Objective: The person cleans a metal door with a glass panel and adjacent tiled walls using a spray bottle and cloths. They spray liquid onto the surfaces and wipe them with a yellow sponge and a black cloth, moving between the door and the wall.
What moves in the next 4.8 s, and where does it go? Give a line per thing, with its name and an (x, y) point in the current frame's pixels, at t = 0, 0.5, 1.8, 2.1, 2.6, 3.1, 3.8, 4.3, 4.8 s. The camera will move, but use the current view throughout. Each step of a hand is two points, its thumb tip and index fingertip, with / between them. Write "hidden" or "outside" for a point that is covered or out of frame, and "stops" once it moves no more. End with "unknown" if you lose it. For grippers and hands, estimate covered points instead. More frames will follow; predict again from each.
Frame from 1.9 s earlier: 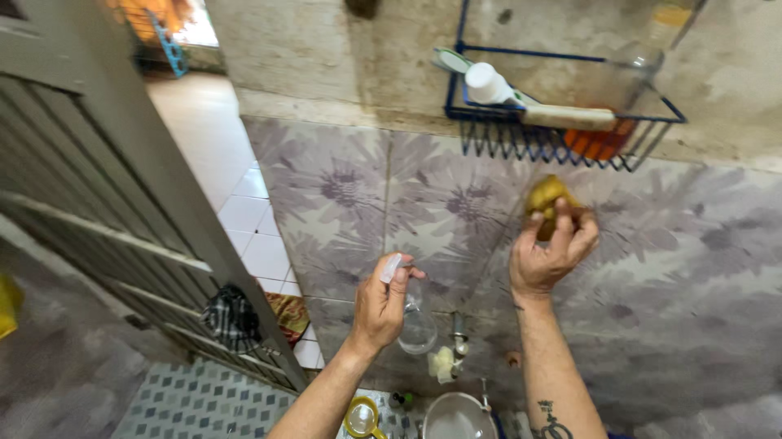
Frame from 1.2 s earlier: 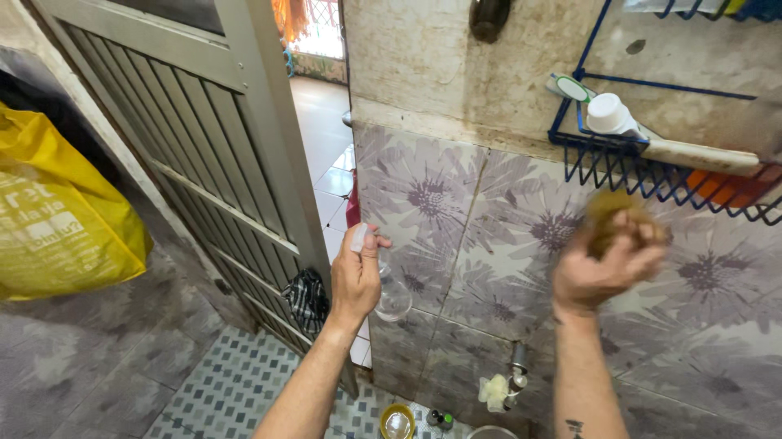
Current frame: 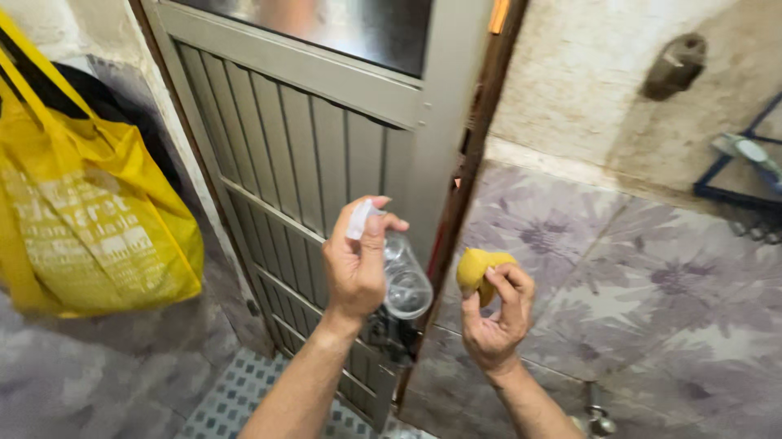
clear spray bottle: (396, 268) (326, 199) (348, 125) (354, 117) (374, 112) (355, 109) (337, 103) (340, 103) (343, 106)
yellow sponge: (484, 271) (417, 233) (417, 134) (425, 117) (424, 98) outside outside outside outside
metal door with glass panel: (320, 171) (320, 171) (320, 171) (320, 171) (264, 81) (221, 54) stops
left hand: (375, 217)/(385, 201) (329, 174)/(347, 130) (349, 54)/(357, 19) (365, 56)/(376, 31) (386, 47)/(395, 36) (364, 37)/(371, 27) (348, 31)/(356, 30) (346, 35)/(357, 35) (352, 35)/(361, 35)
right hand: (470, 289)/(490, 273) (399, 251)/(428, 241) (411, 154)/(429, 134) (421, 137)/(437, 117) (426, 116)/(441, 89) outside outside outside outside

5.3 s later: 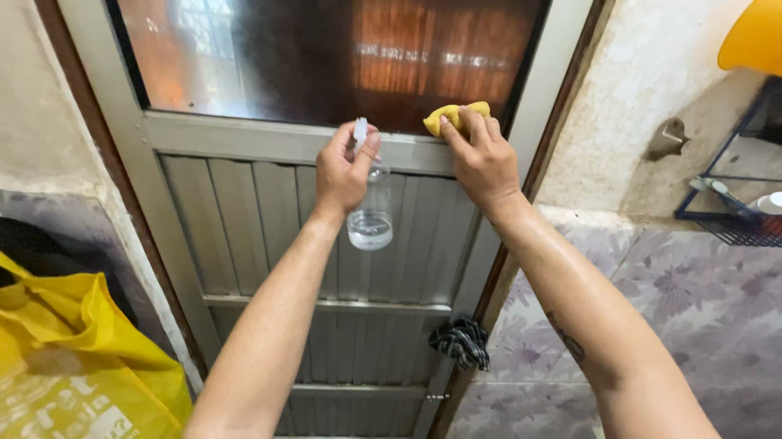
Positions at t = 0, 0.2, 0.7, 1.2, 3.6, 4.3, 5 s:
clear spray bottle: (369, 199) (366, 206) (349, 253) (348, 260) (183, 238) (181, 238) (223, 240)
yellow sponge: (456, 118) (455, 120) (402, 122) (435, 112) outside hidden hidden
left hand: (377, 138)/(375, 133) (370, 147)/(370, 142) (341, 193)/(340, 182) (342, 201)/(339, 187) (163, 176)/(168, 159) (165, 181)/(174, 164) (211, 185)/(220, 169)
right hand: (460, 129)/(446, 111) (456, 141)/(444, 120) (406, 143)/(395, 128) (425, 131)/(417, 110) (202, 6)/outside outside unknown

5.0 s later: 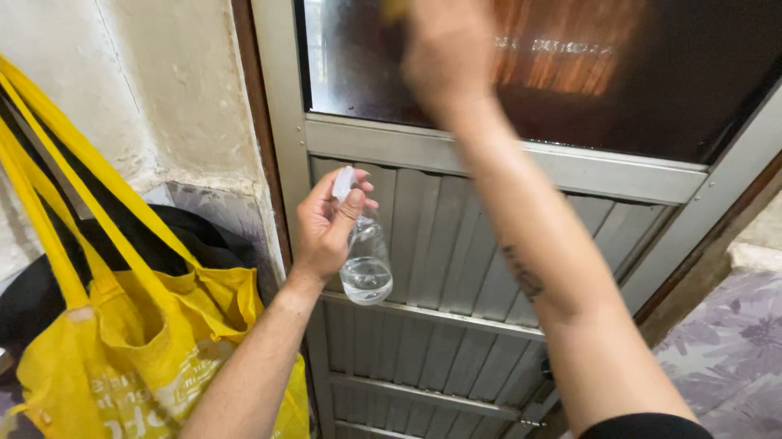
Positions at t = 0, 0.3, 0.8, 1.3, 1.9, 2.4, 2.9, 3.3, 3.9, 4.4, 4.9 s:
clear spray bottle: (363, 249) (350, 258) (366, 269) (392, 254) (472, 246) (549, 222) (531, 243) (425, 392) outside outside outside
yellow sponge: hidden (448, 55) (548, 80) (636, 72) (601, 102) (507, 208) (440, 284) (399, 332) (454, 413) (504, 433) outside
left hand: (358, 192)/(363, 173) (344, 202)/(348, 183) (362, 214)/(368, 196) (398, 201)/(403, 183) (488, 188)/(492, 170) (568, 161)/(567, 141) (538, 182)/(530, 159) (412, 342)/(401, 313) (419, 410)/(413, 390) (477, 415)/(473, 394) (468, 429)/(461, 408)

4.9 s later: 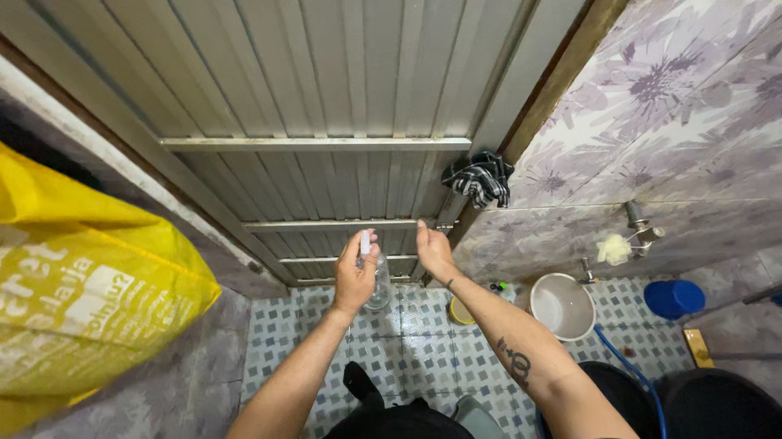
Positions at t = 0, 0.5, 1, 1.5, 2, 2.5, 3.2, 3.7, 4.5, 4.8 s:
clear spray bottle: (376, 276) (399, 290) (461, 296) (525, 232) (520, 169) (568, 156) (633, 173) (663, 177) (646, 182) (628, 186)
yellow sponge: (432, 251) (442, 261) (507, 286) (691, 87) (592, 86) (617, 61) (719, 46) (712, 63) (753, 69) (771, 52)
left hand: (376, 247)/(370, 231) (400, 265)/(392, 246) (469, 276)/(465, 253) (541, 199)/(537, 165) (533, 136)/(528, 98) (573, 126)/(564, 86) (633, 142)/(612, 102) (665, 144)/(643, 105) (647, 149)/(630, 112) (626, 152)/(605, 116)
right hand: (420, 224)/(421, 242) (440, 243)/(442, 256) (511, 260)/(508, 268) (658, 88)/(698, 93) (580, 105)/(614, 83) (597, 95)/(628, 53) (690, 80)/(745, 45) (704, 91)/(744, 60) (724, 86)/(736, 63) (727, 81)/(767, 51)

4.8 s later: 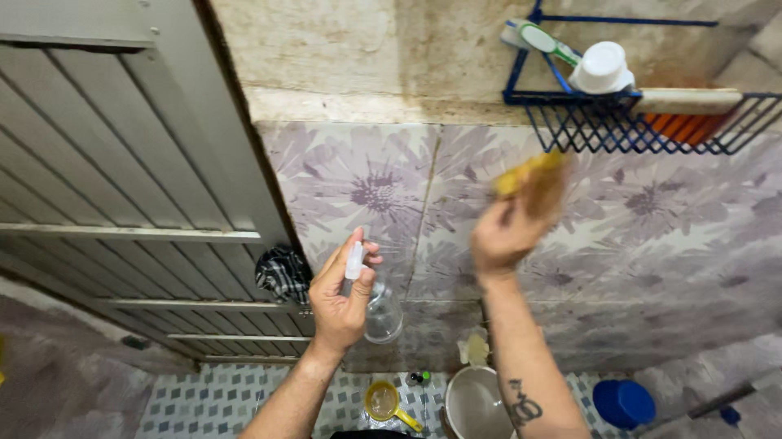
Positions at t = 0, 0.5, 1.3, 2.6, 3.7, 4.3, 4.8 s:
clear spray bottle: (378, 304) (330, 326) (277, 338) (207, 353) (237, 370) (263, 345) (258, 331)
yellow sponge: (530, 176) (438, 152) (326, 252) (274, 273) hidden (274, 278) (274, 278)
black checked cloth: (282, 273) (282, 273) (282, 273) (206, 294) (279, 292) (442, 175) (514, 162)
left hand: (372, 268)/(359, 230) (319, 292)/(306, 264) (299, 291)/(297, 275) (196, 314)/(198, 294) (230, 323)/(248, 296) (250, 303)/(269, 275) (242, 292)/(256, 262)
right hand: (505, 199)/(522, 175) (427, 188)/(422, 165) (344, 279)/(339, 256) (298, 296)/(283, 268) (296, 297)/(298, 259) (463, 188)/(467, 172) (486, 180)/(518, 157)

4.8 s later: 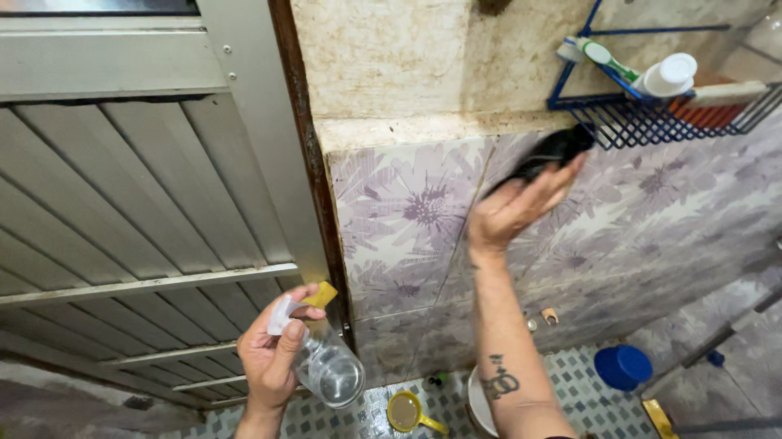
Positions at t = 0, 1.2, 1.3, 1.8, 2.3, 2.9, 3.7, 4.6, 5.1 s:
clear spray bottle: (320, 360) (410, 317) (410, 317) (423, 316) (434, 322) (460, 301) (458, 289) (506, 305) (571, 391)
black checked cloth: (544, 159) (548, 204) (603, 183) (525, 218) (622, 194) (633, 183) (481, 233) (579, 286) (574, 412)
left hand: (299, 323)/(302, 291) (379, 291)/(371, 259) (378, 291)/(369, 258) (388, 289)/(379, 256) (402, 293)/(392, 262) (440, 267)/(431, 238) (442, 248)/(435, 223) (496, 266)/(498, 243) (580, 373)/(608, 345)
right hand: (511, 178)/(544, 153) (526, 224)/(556, 199) (573, 202)/(614, 179) (517, 232)/(527, 208) (596, 207)/(637, 191) (600, 199)/(641, 184) (483, 246)/(484, 223) (583, 284)/(590, 269) (591, 394)/(572, 375)

